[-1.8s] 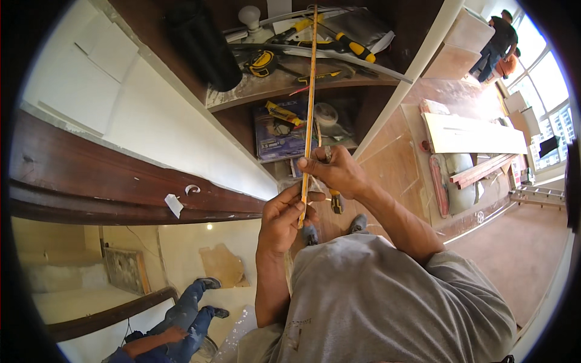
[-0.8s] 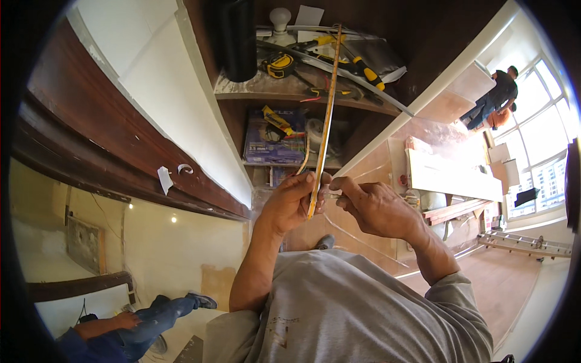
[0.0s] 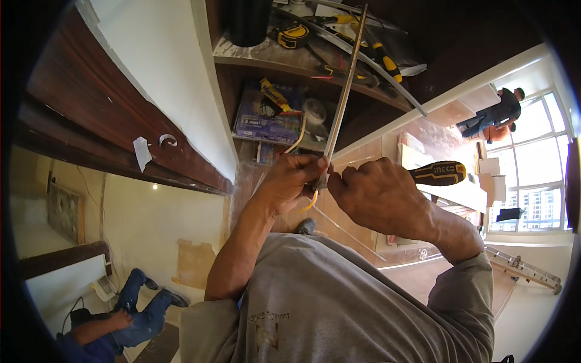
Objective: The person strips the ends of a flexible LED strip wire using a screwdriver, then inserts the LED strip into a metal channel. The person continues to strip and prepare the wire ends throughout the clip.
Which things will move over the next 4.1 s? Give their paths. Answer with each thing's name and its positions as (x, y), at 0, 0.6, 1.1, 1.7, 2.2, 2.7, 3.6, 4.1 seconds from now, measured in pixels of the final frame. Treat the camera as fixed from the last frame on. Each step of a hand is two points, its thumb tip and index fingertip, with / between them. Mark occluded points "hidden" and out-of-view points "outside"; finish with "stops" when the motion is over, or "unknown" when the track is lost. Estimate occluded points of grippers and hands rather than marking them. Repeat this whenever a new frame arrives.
long metal channel: (345, 95) (342, 93) (345, 91) (346, 89) (345, 92) (342, 89) (352, 95) (377, 89)
flexible yellow LED strip: (313, 200) (310, 198) (309, 196) (325, 190) (323, 190) (319, 190) (320, 210) (341, 214)
black and yellow screwdriver: (413, 176) (408, 173) (407, 169) (340, 227) (334, 205) (330, 204) (335, 219) (337, 224)
left hand: (321, 157)/(329, 170) (326, 158)/(329, 170) (325, 160)/(327, 170) (331, 165)/(333, 171) (334, 166)/(333, 171) (330, 164)/(327, 170) (344, 168)/(339, 167) (367, 156)/(359, 157)
right hand: (349, 189)/(348, 180) (344, 187)/(344, 177) (342, 187)/(342, 177) (326, 198)/(322, 201) (319, 199)/(324, 202) (315, 201)/(320, 205) (346, 198)/(336, 205) (350, 188)/(342, 194)

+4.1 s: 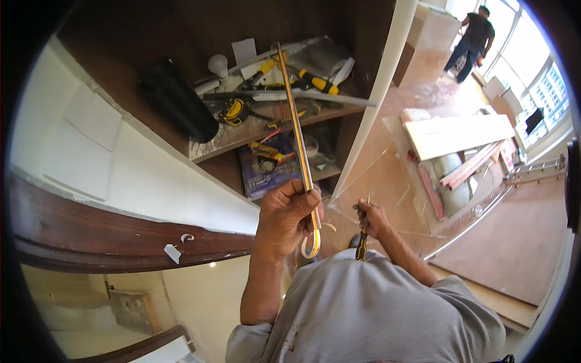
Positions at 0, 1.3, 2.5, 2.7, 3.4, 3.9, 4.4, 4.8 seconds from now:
long metal channel: (297, 132) (317, 139) (314, 136) (314, 138) (316, 133) (301, 132) (297, 132) (296, 129)
flexible yellow LED strip: (316, 243) (351, 231) (342, 235) (342, 236) (338, 231) (325, 226) stops
black and yellow screwdriver: (363, 236) (380, 232) (406, 186) (405, 186) (398, 181) (401, 224) (343, 229) (338, 230)
left hand: (314, 191)/(315, 191) (345, 186)/(347, 189) (346, 192)/(341, 205) (348, 193)/(342, 207) (344, 190)/(340, 201) (328, 190)/(325, 199) stops
right hand: (360, 200)/(355, 208) (389, 233)/(364, 225) (365, 230)/(365, 220) (364, 230)/(363, 219) (359, 225)/(357, 215) (355, 237)/(354, 224) (329, 233)/(327, 227) (325, 231)/(329, 231)

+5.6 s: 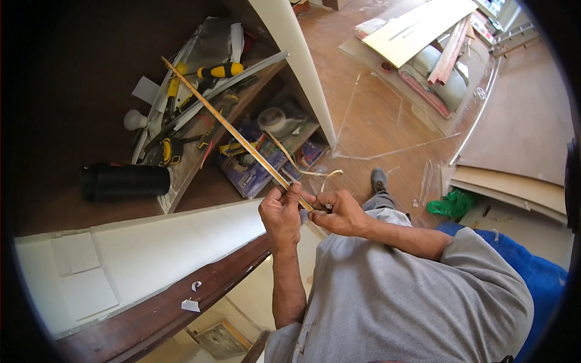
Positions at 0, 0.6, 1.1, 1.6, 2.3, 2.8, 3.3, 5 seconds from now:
long metal channel: (234, 133) (235, 134) (226, 130) (361, 100) (467, 76) (537, 132) (560, 146) hidden
flexible yellow LED strip: (307, 207) (312, 218) (330, 224) (367, 214) (426, 242) (493, 219) (529, 193) (529, 264)
black and yellow screwdriver: (327, 208) (330, 220) (368, 217) (404, 197) (464, 168) (550, 145) (565, 190) hidden
left hand: (298, 180)/(300, 187) (306, 195)/(308, 199) (320, 204)/(319, 205) (362, 224)/(356, 213) (465, 131)/(455, 114) (502, 134)/(513, 130) (486, 106)/(505, 97) (531, 92)/(548, 116)
right hand: (313, 217)/(317, 214) (318, 228)/(323, 224) (354, 231)/(356, 217) (385, 214)/(380, 197) (452, 172)/(446, 157) (554, 136)/(541, 129) unknown

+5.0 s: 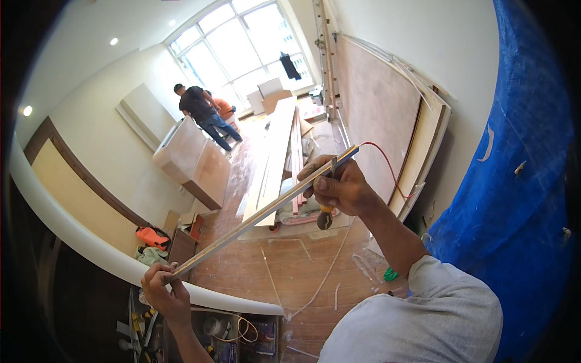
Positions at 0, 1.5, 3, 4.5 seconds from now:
long metal channel: (263, 213) (247, 196) (228, 226) (335, 168)
flexible yellow LED strip: (241, 325) (132, 301) (153, 292) (190, 270)
black and yellow screwdriver: (326, 209) (342, 264) (306, 235) (367, 184)
left hand: (175, 267)/(169, 276) (167, 265)/(158, 267) (204, 245)/(199, 244) (192, 277)/(192, 271)
right hand: (318, 181)/(303, 176) (324, 222)/(317, 239) (300, 202)/(283, 194) (382, 135)/(366, 139)

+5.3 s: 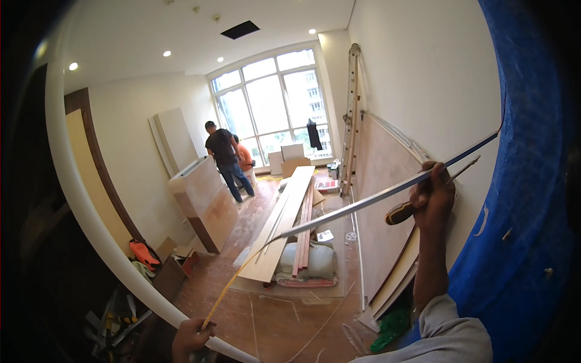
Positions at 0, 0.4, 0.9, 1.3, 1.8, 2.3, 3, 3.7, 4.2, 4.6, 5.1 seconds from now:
long metal channel: (390, 191) (401, 177) (399, 186) (410, 184) (398, 207) (361, 248) (278, 280) outside outside hidden hidden
flexible yellow LED strip: (227, 289) (219, 300) (195, 280) (199, 258) (182, 258) (231, 300) (187, 324) (226, 359) outside outside outside
black and yellow screwdriver: (418, 201) (424, 190) (425, 201) (431, 211) (436, 243) (396, 266) (286, 296) outside outside (169, 350) (107, 324)
left hand: (210, 330)/(212, 326) (180, 353)/(177, 348) (166, 334)/(171, 339) (175, 317)/(177, 317) (185, 305)/(188, 301) (146, 356)/(142, 348) (224, 362)/(219, 354) outside outside outside unknown
right hand: (439, 162)/(425, 165) (447, 151)/(434, 154) (451, 160)/(438, 163) (457, 165)/(443, 167) (489, 190)/(465, 185) (435, 219)/(411, 214) (279, 276)/(278, 271) outside outside (172, 352)/(164, 349) (113, 322)/(105, 324)

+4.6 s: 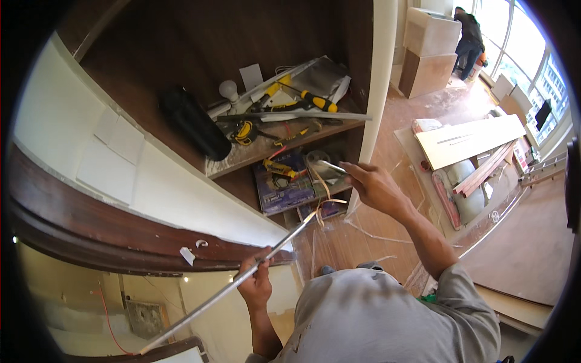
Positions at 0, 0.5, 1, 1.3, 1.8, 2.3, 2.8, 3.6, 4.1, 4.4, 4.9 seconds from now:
long metal channel: (238, 280) (247, 294) (267, 291) (277, 281) (265, 315) (266, 313) (252, 312) (262, 309) (267, 311) (269, 301) (259, 301)
flexible yellow LED strip: (322, 203) (300, 215) (309, 206) (325, 214) (306, 211) (315, 217) (309, 229) (300, 247) (302, 249) (306, 242) (312, 211)
black and yellow screwdriver: (350, 173) (272, 87) (277, 88) (277, 88) (277, 88) (277, 88) (277, 88) (277, 88) (277, 88) (277, 88) hidden
short metal channel piece: hidden hidden (273, 80) (284, 72) (249, 70) (250, 86) (308, 185) (315, 190) (306, 210) (324, 213) (265, 86)
left hand: (265, 259)/(264, 254) (252, 288)/(249, 283) (271, 283)/(265, 281) (278, 284)/(274, 281) (271, 300)/(268, 294) (273, 303)/(267, 298) (266, 292)/(261, 288) (263, 308)/(259, 302) (269, 308)/(262, 303) (271, 298)/(264, 293) (273, 285)/(267, 282)
right hand: (352, 179)/(345, 168) (284, 90)/(268, 87) (291, 87)/(288, 86) (267, 94)/(264, 93) (254, 76)/(248, 68) (268, 85)/(259, 75) (302, 202)/(303, 192) (307, 213)/(301, 208) (299, 224)/(293, 214) (314, 225)/(308, 215) (263, 99)/(250, 91)

